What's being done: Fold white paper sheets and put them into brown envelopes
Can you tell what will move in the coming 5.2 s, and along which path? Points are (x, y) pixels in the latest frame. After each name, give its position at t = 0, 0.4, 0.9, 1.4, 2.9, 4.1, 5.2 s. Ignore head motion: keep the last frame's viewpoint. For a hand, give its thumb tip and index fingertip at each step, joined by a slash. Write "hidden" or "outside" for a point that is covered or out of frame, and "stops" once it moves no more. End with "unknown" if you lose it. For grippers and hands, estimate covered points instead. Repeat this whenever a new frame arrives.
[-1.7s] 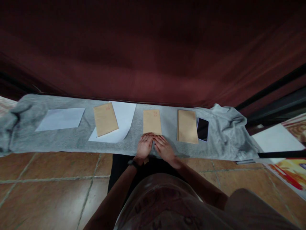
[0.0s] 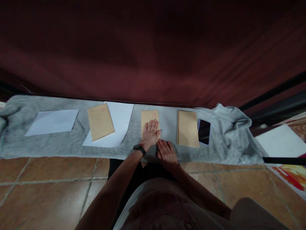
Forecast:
left hand: (160, 131)/(158, 122) (160, 122)/(158, 114) (160, 136)/(161, 128) (158, 147)/(157, 136) (148, 143)/(145, 135) (148, 143)/(145, 135) (151, 136)/(150, 129)
right hand: (158, 152)/(156, 143) (158, 152)/(156, 143) (158, 152)/(157, 143) (158, 152)/(156, 144) (155, 148)/(156, 138) (155, 140)/(154, 133) (157, 138)/(155, 133)

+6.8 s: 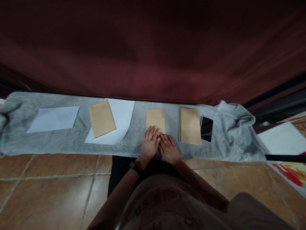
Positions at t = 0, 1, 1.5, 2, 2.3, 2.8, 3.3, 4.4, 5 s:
left hand: (158, 139)/(158, 131) (164, 122)/(163, 114) (162, 127)/(161, 118) (160, 142)/(164, 134) (162, 151)/(163, 142) (162, 154)/(166, 144) (163, 155)/(165, 145) (156, 149)/(159, 141) (165, 130)/(165, 122)
right hand: (159, 146)/(157, 138) (161, 147)/(156, 143) (163, 147)/(157, 143) (166, 145)/(160, 143) (161, 139)/(156, 134) (154, 126)/(153, 119) (147, 134)/(143, 128) (160, 151)/(157, 141) (164, 150)/(160, 144)

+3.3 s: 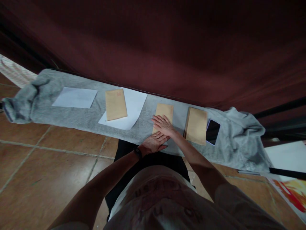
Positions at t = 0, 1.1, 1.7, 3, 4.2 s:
left hand: (166, 147)/(170, 138) (161, 140)/(165, 134) (171, 125)/(173, 118) (166, 143)/(169, 133) (159, 148)/(159, 135)
right hand: (154, 125)/(151, 120) (164, 143)/(163, 133) (169, 142)/(165, 136) (170, 143)/(166, 138) (162, 143)/(161, 134)

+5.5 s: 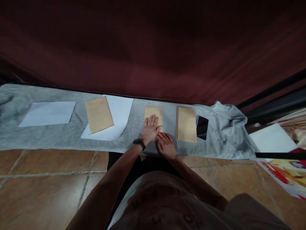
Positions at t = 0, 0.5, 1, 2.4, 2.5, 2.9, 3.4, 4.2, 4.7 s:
brown envelope: (153, 123) (154, 123) (153, 123) (154, 124) (154, 124) (155, 124) (162, 121) (190, 125) (187, 125)
left hand: (160, 127)/(157, 118) (160, 127)/(158, 118) (156, 137)/(158, 129) (149, 137)/(148, 133) (149, 136)/(148, 134) (151, 138)/(148, 135) (159, 138)/(155, 134) (131, 138)/(133, 135) (104, 127)/(102, 123)
right hand: (159, 142)/(156, 137) (159, 142)/(156, 137) (161, 142)/(156, 138) (163, 136)/(162, 130) (163, 137)/(162, 130) (166, 137)/(166, 131) (168, 136)/(168, 139) (192, 137)/(193, 141) (189, 140)/(185, 143)

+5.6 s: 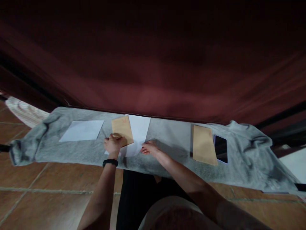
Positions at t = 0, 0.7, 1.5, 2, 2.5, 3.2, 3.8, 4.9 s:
brown envelope: (122, 131) (132, 128) (127, 130) (124, 133) stops
white paper sheet: (136, 135) (148, 138) (158, 142) (161, 141) stops
left hand: (124, 139)/(112, 136) (136, 134)/(126, 132) unknown
right hand: (140, 144)/(142, 146) (158, 149)/(159, 151) (170, 152)/(170, 153) (173, 151)/(172, 153) (161, 143)/(160, 137) (164, 127)/(166, 123) (165, 129)/(171, 124) (170, 156)/(173, 146)

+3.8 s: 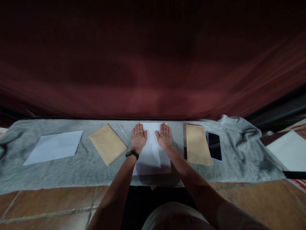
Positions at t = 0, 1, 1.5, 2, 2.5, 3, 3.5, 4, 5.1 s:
white paper sheet: (153, 148) (151, 148) (153, 146) (151, 148) (155, 106) (154, 146) (156, 148) (155, 155) (156, 153)
left hand: (145, 131)/(141, 125) (143, 165)/(136, 155) (137, 145)/(136, 143) (139, 142)/(137, 143) (137, 125)/(132, 126) (140, 156)/(139, 160) (140, 159)/(138, 163) (140, 172)/(140, 173) (139, 159)/(138, 162)
right hand: (157, 132)/(162, 125) (163, 162)/(166, 150) (168, 146)/(170, 141) (166, 144)/(168, 148) (178, 122)/(179, 124) (173, 152)/(172, 158) (174, 157)/(172, 160) (174, 166)/(173, 169) (172, 156)/(174, 158)

